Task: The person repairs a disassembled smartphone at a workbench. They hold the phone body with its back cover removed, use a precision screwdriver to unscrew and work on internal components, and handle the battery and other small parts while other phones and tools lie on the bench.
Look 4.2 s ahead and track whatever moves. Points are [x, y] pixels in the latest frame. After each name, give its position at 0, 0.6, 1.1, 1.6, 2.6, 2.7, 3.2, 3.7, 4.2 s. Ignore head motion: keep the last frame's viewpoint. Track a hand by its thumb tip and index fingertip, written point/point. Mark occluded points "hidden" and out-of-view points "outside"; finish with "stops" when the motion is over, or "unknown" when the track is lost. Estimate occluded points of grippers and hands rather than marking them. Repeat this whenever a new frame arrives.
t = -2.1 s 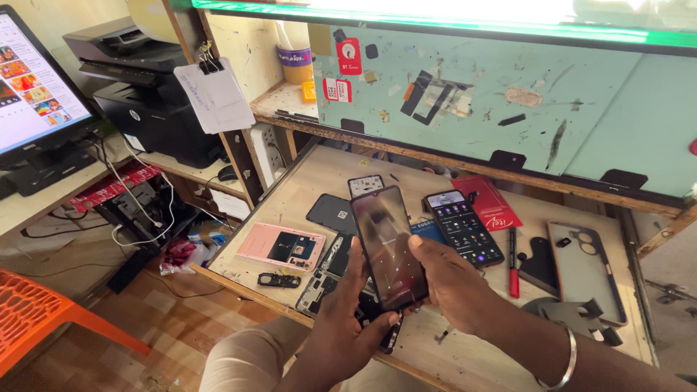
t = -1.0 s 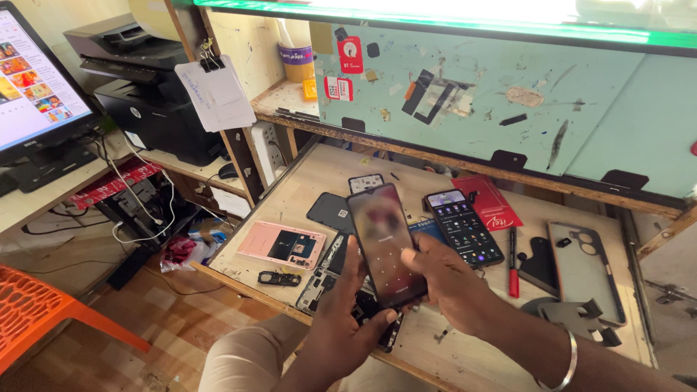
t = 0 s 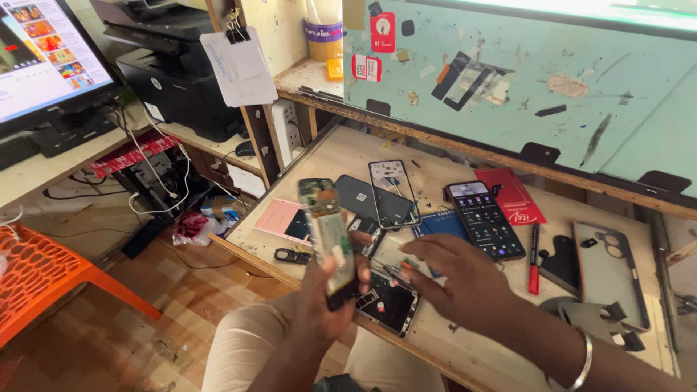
smartphone body with exposed battery: [329, 242] [226, 223] [281, 209] [281, 214] [315, 228] [315, 228] [330, 229] [338, 233] [340, 232]
phone midframe with metal plate: [391, 183] [391, 183] [391, 183] [391, 183] [392, 187] [392, 186] [354, 189] [329, 195] [335, 192]
silver precision screwdriver: [392, 271] [403, 271] [407, 264] [451, 206] [427, 221] [425, 220] [391, 255] [369, 281] [392, 272]
left hand: [326, 261]/[345, 222] [194, 229]/[245, 195] [255, 209]/[298, 190] [256, 213]/[292, 197] [302, 224]/[330, 207] [302, 225]/[331, 208] [289, 214]/[341, 207] [304, 218]/[351, 218] [321, 230]/[350, 220]
right hand: [406, 275]/[407, 251] [416, 282]/[414, 269] [416, 279]/[422, 266] [443, 221]/[445, 212] [420, 238]/[418, 225] [419, 237]/[419, 223] [402, 260]/[392, 251] [384, 287]/[366, 270] [373, 280]/[384, 246]

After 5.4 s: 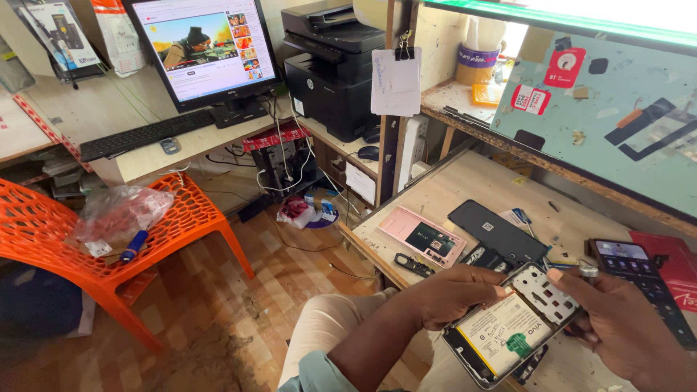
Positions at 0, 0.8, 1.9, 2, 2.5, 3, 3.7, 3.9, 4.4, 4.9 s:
smartphone body with exposed battery: [510, 326] [494, 319] [482, 334] [484, 330] [481, 317] [478, 305] [513, 254] [512, 251] [514, 242] [502, 256]
phone midframe with metal plate: [539, 297] [517, 282] [503, 293] [502, 287] [485, 266] [473, 257] [518, 213] [515, 208] [520, 201] [502, 214]
silver precision screwdriver: [580, 271] [581, 277] [570, 293] [562, 294] [544, 317] [538, 320] [569, 293] [565, 291] [569, 288] [555, 303]
left hand: [502, 290]/[515, 303] [491, 261]/[505, 281] [481, 257]/[499, 283] [474, 252]/[494, 277] [454, 238]/[485, 264] [437, 234]/[471, 250] [478, 266]/[483, 289] [476, 265]/[487, 284] [484, 282]/[488, 285] [470, 256]/[486, 278]
right hand: [557, 275]/[552, 287] [551, 277]/[549, 296] [548, 289]/[528, 304] [538, 292]/[522, 307] [510, 322]/[512, 334] [507, 324]/[515, 341] [541, 292]/[536, 313] [540, 288]/[532, 315] [541, 282]/[532, 306] [525, 310]/[533, 324]

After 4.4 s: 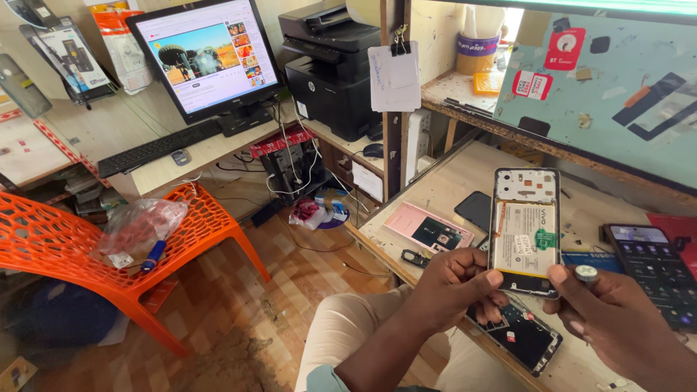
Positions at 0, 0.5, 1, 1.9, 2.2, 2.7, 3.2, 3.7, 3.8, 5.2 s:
smartphone body with exposed battery: [524, 232] [512, 247] [522, 257] [510, 305] [515, 316] [502, 318] [499, 329] [498, 322] [496, 313] [509, 259]
phone midframe with metal plate: [526, 189] [509, 204] [522, 210] [511, 255] [523, 268] [517, 275] [522, 290] [515, 278] [506, 264] [499, 213]
silver precision screwdriver: [585, 277] [571, 292] [590, 278] [563, 281] [589, 275] [574, 306] [575, 296] [567, 276] [565, 286] [579, 273]
left hand: [493, 275]/[498, 277] [477, 249]/[496, 270] [477, 250]/[491, 278] [476, 250]/[498, 271] [488, 260]/[493, 289] [481, 252]/[501, 274] [490, 263]/[500, 287] [483, 255]/[502, 279] [472, 244]/[493, 262] [461, 244]/[488, 257]
right hand: [554, 271]/[547, 297] [540, 301]/[549, 315] [561, 282]/[551, 297] [541, 285]/[536, 303] [562, 274]/[554, 300] [569, 269]/[541, 293] [558, 274]/[546, 302] [561, 275]/[537, 297] [541, 289]/[535, 304] [555, 279]/[545, 291]

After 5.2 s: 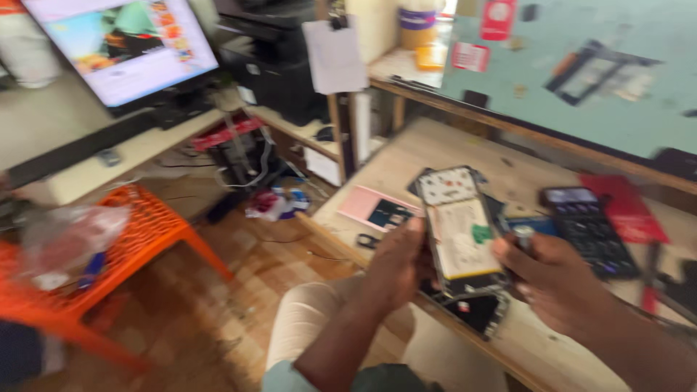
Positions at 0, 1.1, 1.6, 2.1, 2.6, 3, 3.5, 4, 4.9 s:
smartphone body with exposed battery: [461, 232] [421, 213] [409, 211] [440, 218] [444, 217] [446, 218] [446, 219] [445, 217] [440, 219]
phone midframe with metal plate: [449, 188] [402, 183] [389, 186] [424, 188] stops
silver precision screwdriver: [523, 237] [532, 241] [503, 259] [523, 241] [523, 240] [521, 242] [521, 243] [520, 245] [530, 242]
left hand: [414, 222]/[441, 232] [425, 249]/[384, 192] [419, 244]/[424, 241] [465, 279]/[459, 265] [467, 266]/[460, 262] [471, 271]/[458, 266] [470, 272]/[461, 267] [468, 271]/[459, 264] [465, 279]/[454, 253]
right hand: [502, 246]/[495, 258] [519, 244]/[518, 238] [494, 270]/[495, 247] [531, 242]/[540, 225] [526, 238]/[534, 229] [528, 239]/[533, 231] [525, 240]/[530, 234] [522, 245]/[527, 234] [525, 257]/[543, 227]

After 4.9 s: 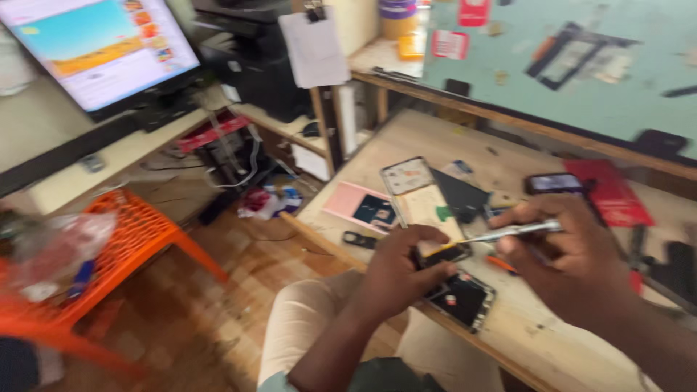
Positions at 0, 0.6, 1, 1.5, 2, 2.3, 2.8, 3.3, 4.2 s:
silver precision screwdriver: [514, 231] [500, 242] [497, 243] [503, 248] [499, 241] [496, 242] [502, 244] [501, 244] [490, 248]
left hand: [451, 271]/[440, 244] [444, 272]/[443, 238] [445, 273]/[445, 240] [453, 276]/[450, 241] [455, 274]/[441, 207] [456, 272]/[440, 209] [455, 275]/[449, 228] [453, 272]/[450, 228] [445, 274]/[444, 234]
right hand: [510, 246]/[526, 215] [493, 255]/[508, 224] [491, 256]/[503, 227] [491, 261]/[505, 230] [495, 257]/[508, 231] [488, 261]/[496, 217] [491, 255]/[508, 228] [498, 262]/[512, 239] [481, 269]/[490, 233]

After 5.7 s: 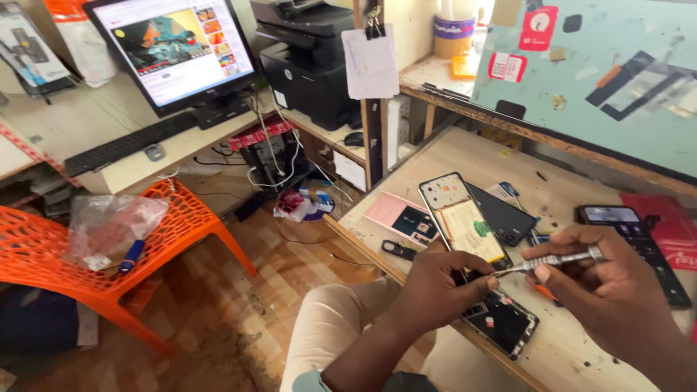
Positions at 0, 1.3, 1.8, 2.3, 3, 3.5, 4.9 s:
silver precision screwdriver: [553, 260] [547, 264] [549, 266] [547, 267] [547, 269] [556, 269] [534, 279]
left hand: [495, 286]/[488, 273] [484, 281]/[483, 271] [482, 281]/[482, 273] [484, 280]/[483, 271] [484, 282]/[482, 274] [483, 279]/[483, 269] [489, 273]/[485, 267]
right hand: [545, 271]/[557, 243] [541, 280]/[554, 248] [540, 280]/[555, 250] [537, 281]/[552, 250] [535, 282]/[551, 251] [541, 284]/[559, 250] [523, 293]/[539, 256]

